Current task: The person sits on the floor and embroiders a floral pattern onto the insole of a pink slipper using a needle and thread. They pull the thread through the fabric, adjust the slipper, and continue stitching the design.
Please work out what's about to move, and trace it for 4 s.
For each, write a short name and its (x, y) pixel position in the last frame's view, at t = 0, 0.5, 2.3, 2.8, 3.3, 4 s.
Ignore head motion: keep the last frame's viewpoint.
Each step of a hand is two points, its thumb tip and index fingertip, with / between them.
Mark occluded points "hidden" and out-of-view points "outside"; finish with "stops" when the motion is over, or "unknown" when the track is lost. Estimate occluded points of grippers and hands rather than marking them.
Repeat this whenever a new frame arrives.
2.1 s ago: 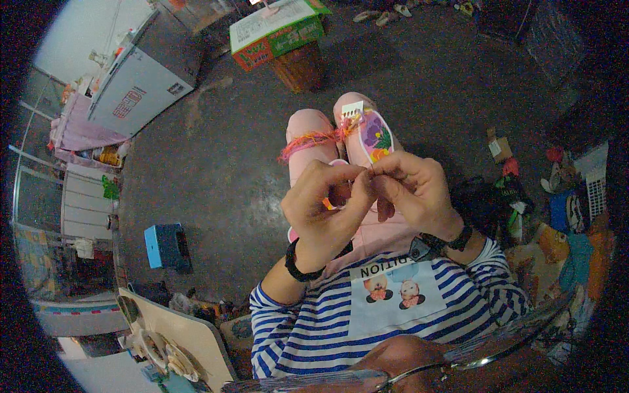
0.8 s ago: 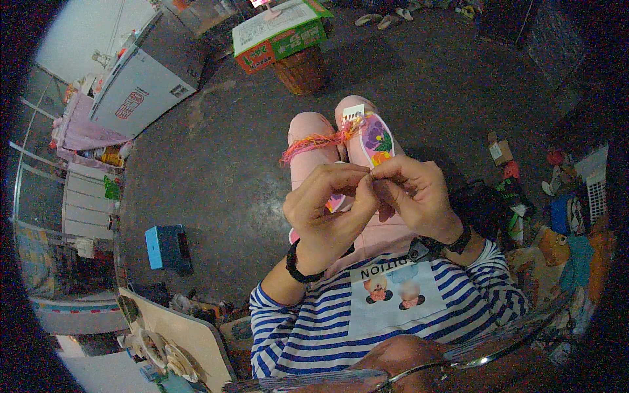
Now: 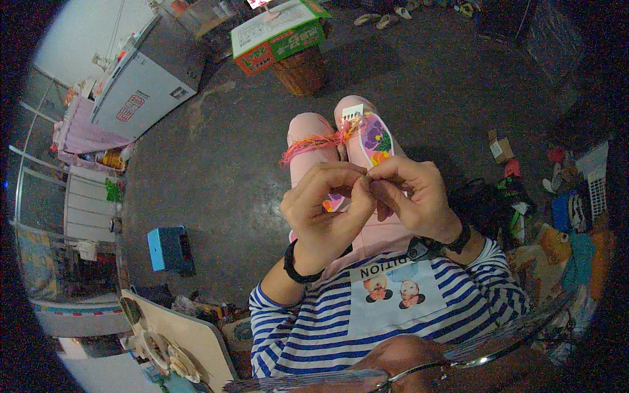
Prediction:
right hand: (377, 188)/(365, 176) (379, 184)/(368, 176) (380, 179)/(373, 170) (378, 183)/(374, 170) (384, 176)/(375, 171) (379, 184)/(374, 172)

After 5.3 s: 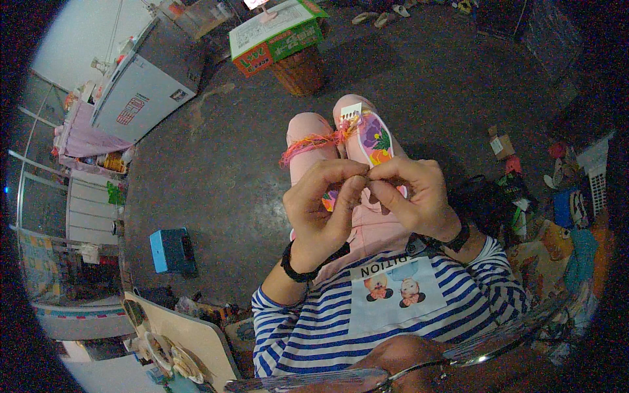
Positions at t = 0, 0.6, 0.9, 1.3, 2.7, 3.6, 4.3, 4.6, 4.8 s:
needle with purple thread: (368, 174) (363, 172) (363, 172) (361, 173) (315, 181) (263, 188) (362, 146) (406, 127) (453, 140)
left hand: (357, 179)/(358, 170) (353, 178)/(353, 166) (351, 176)/(351, 169) (352, 176)/(352, 170) (206, 232)/(210, 234) (168, 225)/(175, 221) (228, 186)/(233, 189) (290, 160)/(294, 163) (341, 147)/(333, 142)
right hand: (377, 182)/(370, 178) (375, 179)/(368, 173) (373, 180)/(366, 172) (374, 179)/(367, 173) (460, 123)/(459, 130) (483, 134)/(474, 126) (512, 119)/(506, 98) (540, 116)/(538, 103) (567, 135)/(567, 130)

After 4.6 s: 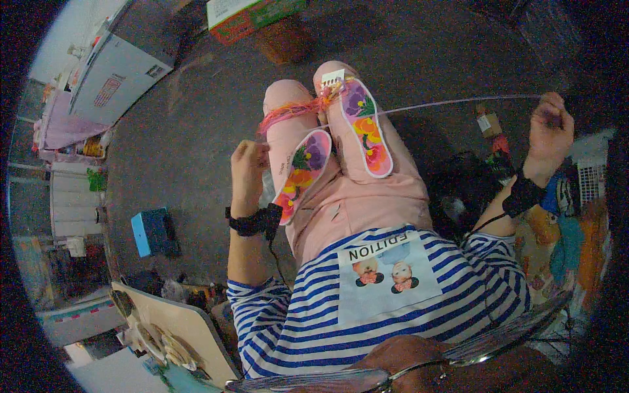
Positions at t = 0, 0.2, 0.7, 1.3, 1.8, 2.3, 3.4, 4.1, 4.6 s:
pink floral embroidered insole: (367, 127) (367, 127) (377, 132) (378, 161) (374, 114) (275, 136) (249, 127) (272, 118) (276, 116)
needle with purple thread: (403, 108) (453, 123) hidden hidden hidden hidden (267, 227) (337, 162) (323, 171)
left hand: (256, 144)/(260, 148) (318, 127)/(309, 120) (379, 119)/(377, 118) (397, 158)/(394, 153) (249, 104)/(247, 94) (270, 170)/(276, 159) (220, 214)/(219, 194) (312, 164)/(296, 147) (293, 182)/(293, 153)
right hand: (563, 117)/(562, 103) (583, 143)/(583, 137) (545, 133)/(546, 134) (446, 106)/(449, 108) (413, 87)/(415, 93) (313, 148)/(320, 151) (272, 231)/(276, 231) (345, 165)/(345, 160) (333, 172)/(331, 168)

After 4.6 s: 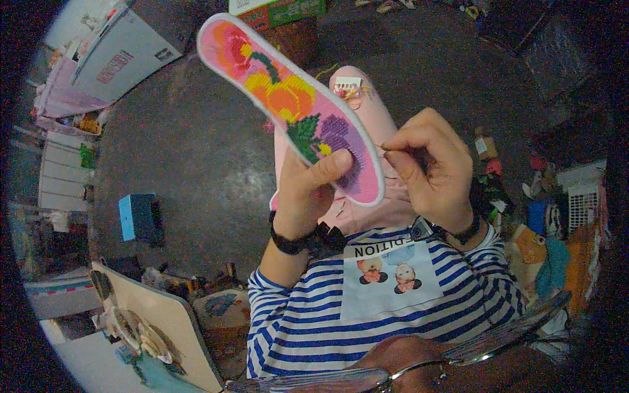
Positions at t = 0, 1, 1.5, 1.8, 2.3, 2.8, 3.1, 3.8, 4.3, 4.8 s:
pink floral embroidered insole: (293, 103) (345, 107) (317, 94) (320, 90) (319, 82) (335, 78) (334, 76) (341, 68) (338, 75) (317, 80)
needle with purple thread: (381, 148) (386, 178) (407, 155) (420, 152) (403, 135) (413, 118) (421, 117) (422, 108) (420, 109) (429, 122)
left hand: (345, 156)/(341, 124) (352, 148)/(378, 132) (374, 168)/(367, 109) (384, 154)/(370, 112) (316, 109)/(348, 92) (329, 99)/(358, 86) (340, 118)/(368, 128) (351, 115)/(369, 115) (360, 124)/(369, 117) (365, 134)/(360, 119)
right hand: (392, 151)/(393, 144) (400, 177)/(406, 165) (416, 165)/(420, 153) (423, 157)/(431, 149) (406, 146)/(411, 135) (417, 127)/(420, 117) (425, 128)/(427, 114) (427, 117)/(431, 107) (423, 118)/(426, 106) (429, 133)/(433, 122)

